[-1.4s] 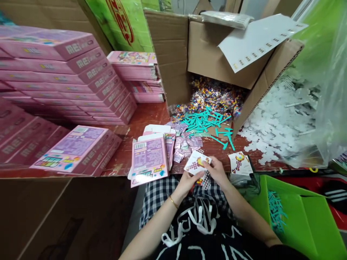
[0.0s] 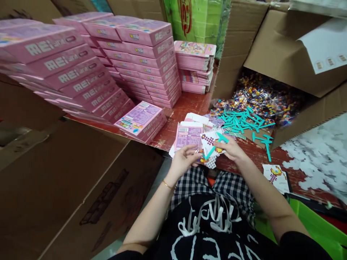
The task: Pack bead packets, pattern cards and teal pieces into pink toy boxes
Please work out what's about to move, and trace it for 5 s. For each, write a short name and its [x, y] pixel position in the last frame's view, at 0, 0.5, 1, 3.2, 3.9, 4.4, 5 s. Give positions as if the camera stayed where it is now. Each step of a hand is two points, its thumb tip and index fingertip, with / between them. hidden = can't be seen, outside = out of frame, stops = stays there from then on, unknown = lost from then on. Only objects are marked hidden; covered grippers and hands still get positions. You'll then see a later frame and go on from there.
pink toy box: [188, 137] [189, 145] [200, 194] [213, 192] [213, 194] [216, 189] [133, 113]
white pattern card: [210, 142] [191, 119] hidden hidden hidden hidden hidden
teal T-shaped piece: [216, 145] [196, 119] hidden hidden hidden hidden hidden
left hand: [203, 154]/[199, 146] [189, 145]/[177, 133] [200, 174]/[187, 156] [217, 179]/[199, 153] [210, 167]/[207, 164] [208, 189]/[199, 167] [123, 98]/[119, 95]
right hand: [212, 144]/[212, 138] [190, 126]/[191, 121] [209, 170]/[204, 168] [255, 178]/[260, 166] [226, 170]/[225, 167] [231, 170]/[228, 161] [213, 160]/[211, 160]

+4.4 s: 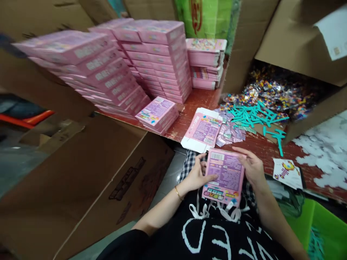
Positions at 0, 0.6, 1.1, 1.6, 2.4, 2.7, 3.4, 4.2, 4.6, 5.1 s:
pink toy box: [223, 176] [151, 106] stops
pink toy box: [203, 130] [203, 130] [201, 128] [222, 161] [231, 178] [231, 179] [223, 146] [217, 171] [221, 158] [201, 129]
small lilac sachet: hidden hidden hidden hidden hidden hidden hidden [227, 137] [247, 132] hidden
left hand: [216, 172]/[208, 154] [142, 90]/[139, 88] [201, 142]/[184, 124] [216, 160]/[218, 158] [231, 148]/[227, 141] [231, 153]/[228, 152] [204, 131]/[201, 130] [208, 176]/[200, 164] [222, 163]/[216, 151] [200, 131]/[191, 121]
right hand: [238, 155]/[236, 148] [221, 149]/[219, 149] [202, 116]/[205, 116] [225, 140]/[236, 126] [245, 150]/[243, 151] [246, 153]/[243, 152] [253, 168]/[249, 159] [224, 139]/[227, 138] [253, 133]/[250, 130] [230, 111]/[231, 107]

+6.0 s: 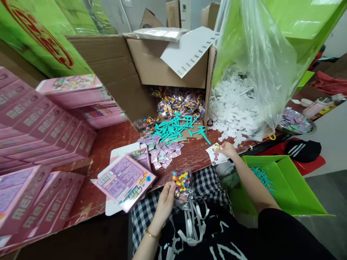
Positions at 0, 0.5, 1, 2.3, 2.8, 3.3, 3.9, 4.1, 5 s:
pink toy box: [125, 181] [125, 181] [125, 181] [125, 181] [125, 181] [138, 195] [160, 218] [160, 221] [160, 231]
clear packet of colorful beads: [182, 185] [175, 184] [171, 178] [173, 193] [160, 195] hidden hidden hidden hidden
white pattern card: [216, 152] [223, 133] [218, 114] [170, 174] [154, 178] [137, 169] [143, 175] [156, 174] [160, 187]
white plastic pegboard: hidden hidden hidden [183, 185] [167, 187] [149, 183] [162, 181] [157, 163] hidden
teal T-shaped piece: hidden hidden hidden [175, 169] [161, 169] [144, 170] [152, 175] [164, 173] [163, 163]
left hand: [176, 182]/[178, 183] [180, 186]/[174, 180] [171, 179]/[169, 175] [171, 180]/[166, 172] [152, 186]/[142, 175] unknown
right hand: [217, 150]/[222, 146] [225, 128]/[226, 131] [219, 108]/[222, 110] [178, 158]/[177, 153] [157, 174]/[157, 166] [139, 167]/[141, 161] [148, 170]/[153, 154] [160, 174]/[164, 164] [160, 159]/[157, 155]

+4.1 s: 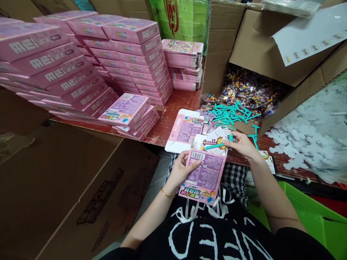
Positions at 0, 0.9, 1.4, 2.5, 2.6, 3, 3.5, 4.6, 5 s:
pink toy box: [203, 176] [205, 182] [206, 182] [206, 181] [206, 182] [212, 157] hidden [115, 103] [115, 103]
pink toy box: [186, 131] [186, 131] [186, 131] [186, 131] [186, 131] [186, 131] [186, 131] [206, 153] [214, 178]
white pattern card: [215, 141] [216, 153] hidden hidden hidden hidden hidden hidden hidden
teal T-shaped piece: [221, 144] [230, 136] [206, 150] hidden hidden hidden hidden hidden hidden
left hand: [201, 162]/[196, 155] [204, 166]/[197, 159] [204, 167]/[198, 158] [202, 155]/[200, 155] [205, 159]/[198, 157] [195, 161]/[189, 149] unknown
right hand: [221, 143]/[222, 137] [232, 131]/[226, 127] [206, 147]/[199, 140] [217, 153]/[214, 152] [217, 160]/[213, 158] [231, 141]/[228, 134] [207, 145]/[207, 145] [217, 134]/[226, 119] [227, 149]/[221, 151]

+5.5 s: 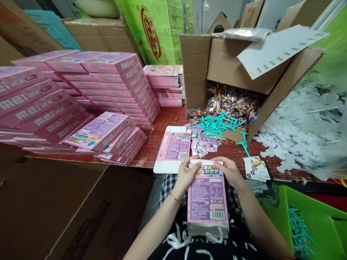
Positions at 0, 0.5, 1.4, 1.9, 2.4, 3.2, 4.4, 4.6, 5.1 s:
pink toy box: [207, 196] [210, 196] [202, 182] [200, 175] [188, 166] [170, 153] stops
clear packet of colorful beads: hidden hidden hidden hidden hidden [209, 166] [215, 173] [214, 174] [211, 181]
white pattern card: hidden hidden hidden hidden hidden [259, 163] [290, 129] [301, 123] [216, 166]
left hand: [202, 161]/[199, 157] [208, 173]/[201, 165] [201, 194]/[194, 173] [201, 171]/[193, 160] unknown
right hand: [214, 161]/[212, 160] [216, 164]/[215, 164] [205, 151]/[207, 151] [207, 148]/[206, 149] [234, 112]/[236, 106] [229, 177]/[228, 175] [290, 129]/[297, 123] [294, 126]/[303, 119] [217, 169]/[224, 160]

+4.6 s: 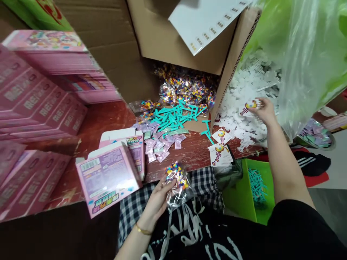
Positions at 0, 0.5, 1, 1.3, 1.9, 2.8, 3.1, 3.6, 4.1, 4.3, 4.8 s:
pink toy box: [108, 178] [108, 178] [108, 178] [108, 178] [108, 178] [99, 193] [143, 212] [156, 231] [157, 225] [157, 226] [153, 232]
clear packet of colorful beads: [177, 183] [169, 199] [167, 202] [163, 206] hidden hidden [158, 201] hidden hidden hidden hidden
white pattern card: [250, 108] [165, 187] [154, 190] [154, 189] [151, 201] [105, 217] outside hidden hidden hidden hidden
white plastic pegboard: hidden [178, 202] [164, 210] [169, 206] [170, 213] [119, 232] [118, 239] hidden hidden hidden hidden
teal T-shaped piece: hidden hidden [205, 130] [199, 131] [168, 187] [135, 192] [151, 192] [135, 215] hidden hidden hidden
left hand: [177, 181]/[173, 170] [177, 190]/[171, 175] [165, 190]/[166, 180] [167, 188]/[167, 177] [174, 196]/[166, 177] [95, 192]/[89, 184] [134, 239]/[112, 227] [151, 233]/[140, 221] [144, 213]/[132, 199] [145, 204]/[138, 199] [134, 203]/[132, 193]
right hand: [247, 110]/[253, 102] [176, 181]/[185, 164] [206, 138]/[206, 131] [201, 133]/[199, 128] [162, 183]/[168, 172] [131, 182]/[136, 171] [149, 196]/[150, 158] [141, 222]/[137, 211] [161, 198]/[166, 188] [159, 199]/[164, 180] [145, 204]/[146, 196]

